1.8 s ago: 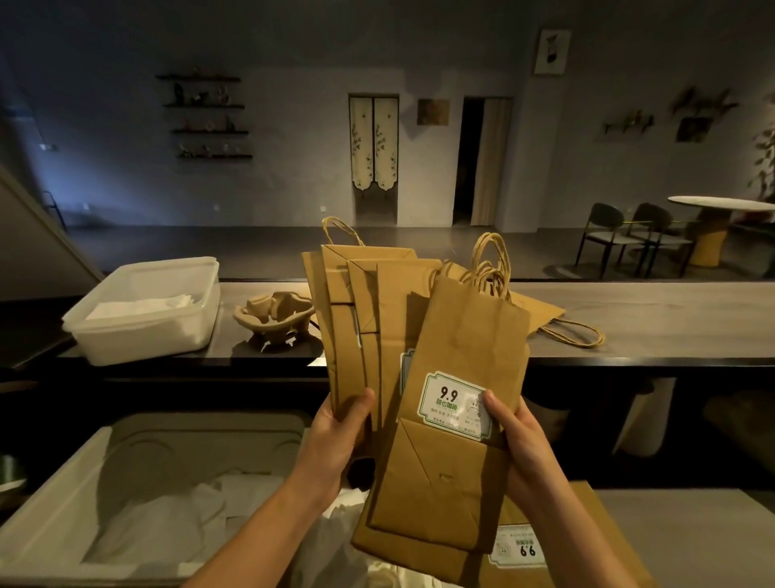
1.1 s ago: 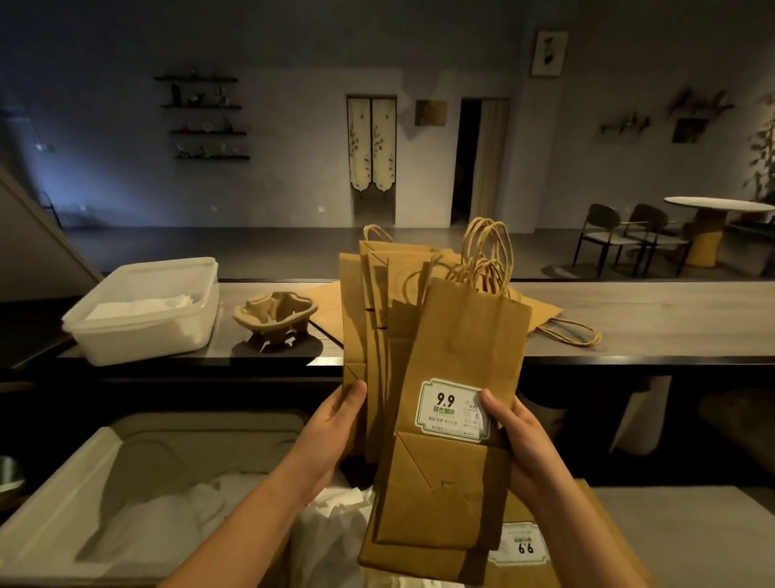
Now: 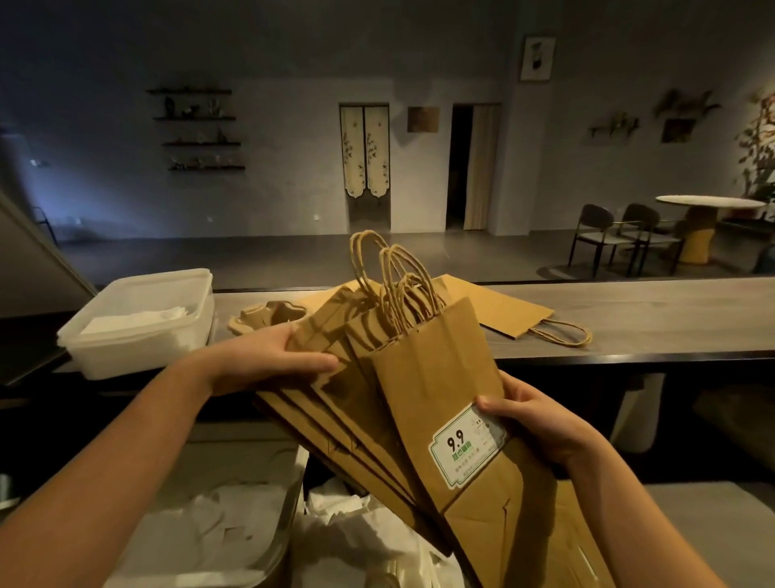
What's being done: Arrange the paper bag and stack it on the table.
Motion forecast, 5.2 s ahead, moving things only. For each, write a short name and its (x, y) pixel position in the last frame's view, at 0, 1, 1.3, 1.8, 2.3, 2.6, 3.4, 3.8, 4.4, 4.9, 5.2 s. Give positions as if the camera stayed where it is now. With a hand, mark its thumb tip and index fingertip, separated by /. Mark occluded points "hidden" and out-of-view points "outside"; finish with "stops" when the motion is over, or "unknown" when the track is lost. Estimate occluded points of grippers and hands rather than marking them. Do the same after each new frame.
stack of narrow brown paper bags: (442, 430) (402, 316) (401, 346) (402, 354) (407, 350) (441, 362) (449, 357) (451, 368) (440, 374) (504, 412) (519, 481)
single narrow brown paper bag: hidden hidden hidden hidden (282, 282) (297, 299) (298, 275) (271, 214) (425, 363) hidden hidden
left hand: (304, 380)/(332, 352) (252, 264)/(250, 251) (344, 327)/(335, 321) (339, 345)/(336, 344) (298, 324)/(325, 323) (286, 294)/(307, 271) (275, 308)/(257, 270) (237, 273)/(239, 224) (392, 374)/(370, 334) (459, 454)/(437, 407) (468, 492)/(441, 441)
right hand: (471, 405)/(457, 376) (496, 356)/(498, 351) (453, 340)/(436, 333) (500, 350)/(451, 337) (444, 334)/(425, 335) (483, 351)/(446, 340) (478, 348)/(466, 341) (481, 358)/(481, 353) (479, 345)/(475, 343) (521, 425)/(524, 401) (531, 495)/(540, 472)

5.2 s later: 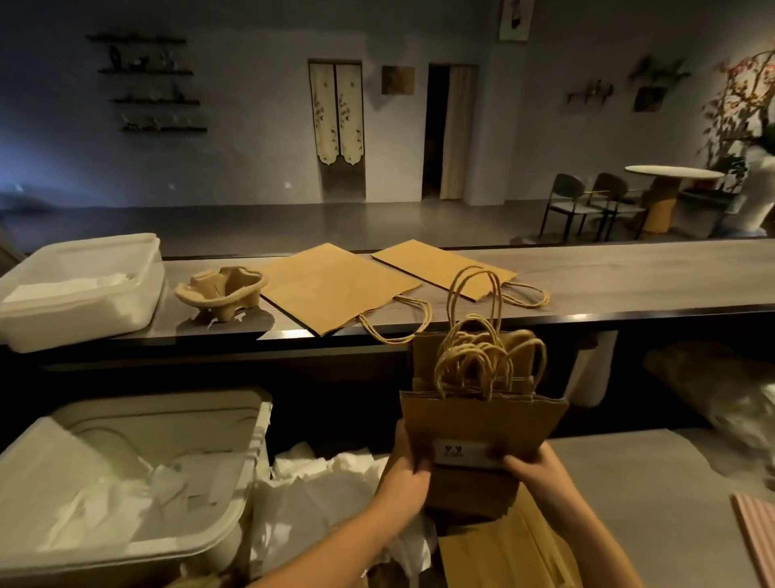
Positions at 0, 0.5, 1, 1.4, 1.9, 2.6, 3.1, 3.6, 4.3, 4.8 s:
stack of narrow brown paper bags: (475, 436) (458, 445) (456, 388) (416, 372) (341, 358) (332, 366) (325, 349) (315, 351) (305, 343) (353, 324)
small bunch of narrow brown paper bags: (494, 553) (494, 553) (494, 553) (494, 553) (486, 530) (478, 513) (483, 446) (476, 346) (405, 268) (368, 310)
left hand: (426, 449)/(402, 403) (441, 455)/(402, 404) (419, 389)/(424, 372) (381, 366)/(388, 361) (308, 353)/(315, 348) (297, 363)/(302, 358) (290, 343)/(293, 340) (286, 338)/(289, 340) (308, 320)/(310, 319) (332, 325)/(326, 321)
right hand: (485, 448)/(494, 427) (463, 450)/(478, 412) (474, 386)/(482, 360) (436, 353)/(437, 332) (476, 507)/(512, 485) (487, 482)/(505, 473) (475, 433)/(470, 423) (510, 381)/(462, 367) (426, 292)/(413, 305) (391, 318)/(395, 316)

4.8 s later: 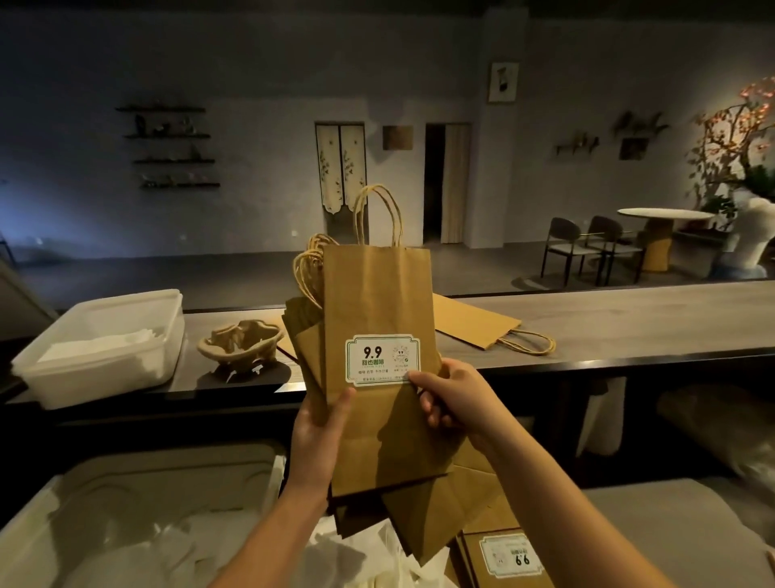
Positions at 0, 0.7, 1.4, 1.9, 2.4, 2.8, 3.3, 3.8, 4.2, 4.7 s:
stack of narrow brown paper bags: (369, 376) (457, 460) (460, 515) (462, 518) (457, 509) (459, 507) (474, 526) (485, 502) (456, 483) (434, 448)
small bunch of narrow brown paper bags: (385, 364) (471, 461) (470, 522) (489, 532) (494, 507) (512, 500) (485, 546) hidden hidden hidden
left hand: (351, 378)/(344, 374) (428, 485)/(414, 456) (448, 538)/(407, 480) (454, 541)/(410, 475) (445, 534)/(404, 473) (459, 548)/(409, 472) (464, 556)/(412, 471) (475, 510)/(466, 479) (443, 468)/(420, 433) (418, 440)/(407, 419)
right hand: (405, 369)/(408, 366) (471, 475)/(477, 451) (482, 532)/(488, 466) (480, 541)/(488, 504) (489, 503)/(506, 476) (521, 510)/(508, 478) (493, 566)/(493, 502) (488, 535)/(486, 500) (483, 470)/(485, 453) (471, 428)/(466, 418)

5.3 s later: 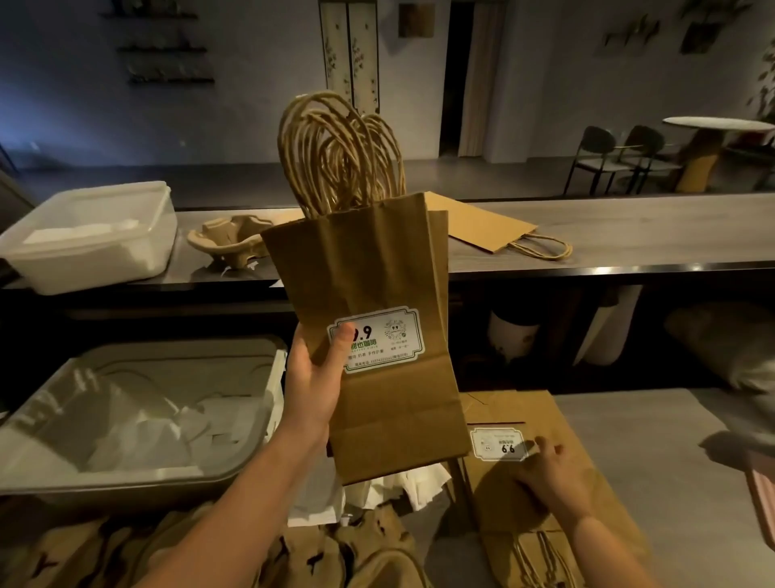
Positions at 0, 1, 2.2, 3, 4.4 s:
stack of narrow brown paper bags: (373, 337) (333, 301) (394, 323) (475, 382) (497, 359)
thin bunch of narrow brown paper bags: (509, 475) (489, 371) (457, 339) (487, 384) (511, 397)
left hand: (353, 325)/(341, 303) (306, 289)/(290, 273) (400, 320)/(387, 307) (473, 378)/(439, 354) (493, 362)/(466, 327)
right hand: (505, 462)/(539, 437) (502, 381)/(500, 359) (477, 293)/(468, 292) (502, 345)/(507, 327) (516, 348)/(524, 329)

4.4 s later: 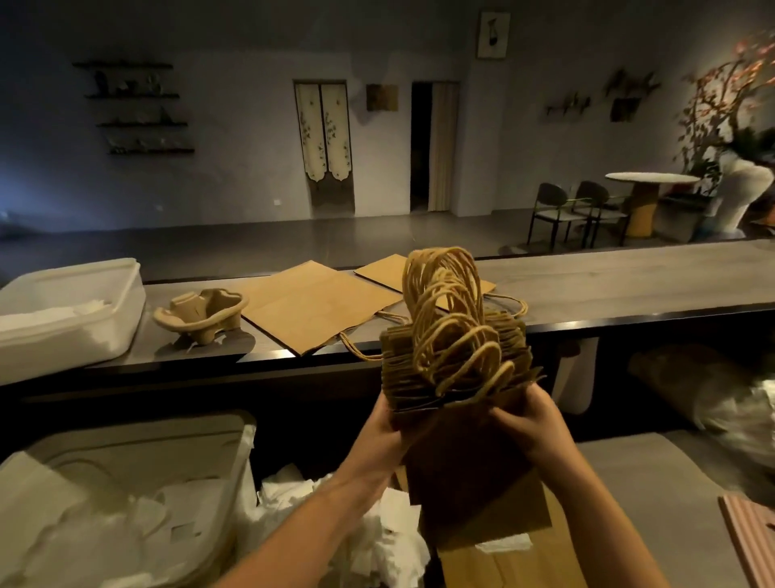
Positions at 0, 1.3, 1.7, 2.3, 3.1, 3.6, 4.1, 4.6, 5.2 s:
stack of narrow brown paper bags: (463, 424) (437, 225) (434, 253) (430, 281) (434, 279) (448, 280) (454, 282) stops
left hand: (455, 431)/(433, 391) (412, 197)/(413, 197) unknown

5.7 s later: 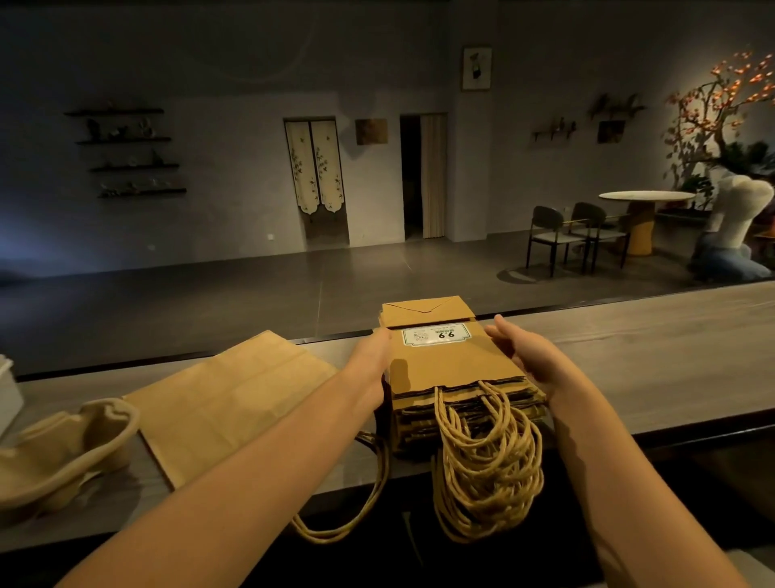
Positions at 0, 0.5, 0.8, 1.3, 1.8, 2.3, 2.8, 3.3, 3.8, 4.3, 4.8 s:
left hand: (396, 333)/(412, 342) (413, 359)/(419, 359) (414, 357)/(429, 364) (434, 382)/(439, 383) outside outside outside outside outside outside outside
right hand: (491, 320)/(473, 334) (497, 330)/(473, 347) (507, 332)/(475, 353) (528, 358)/(503, 373) outside outside outside outside outside outside outside

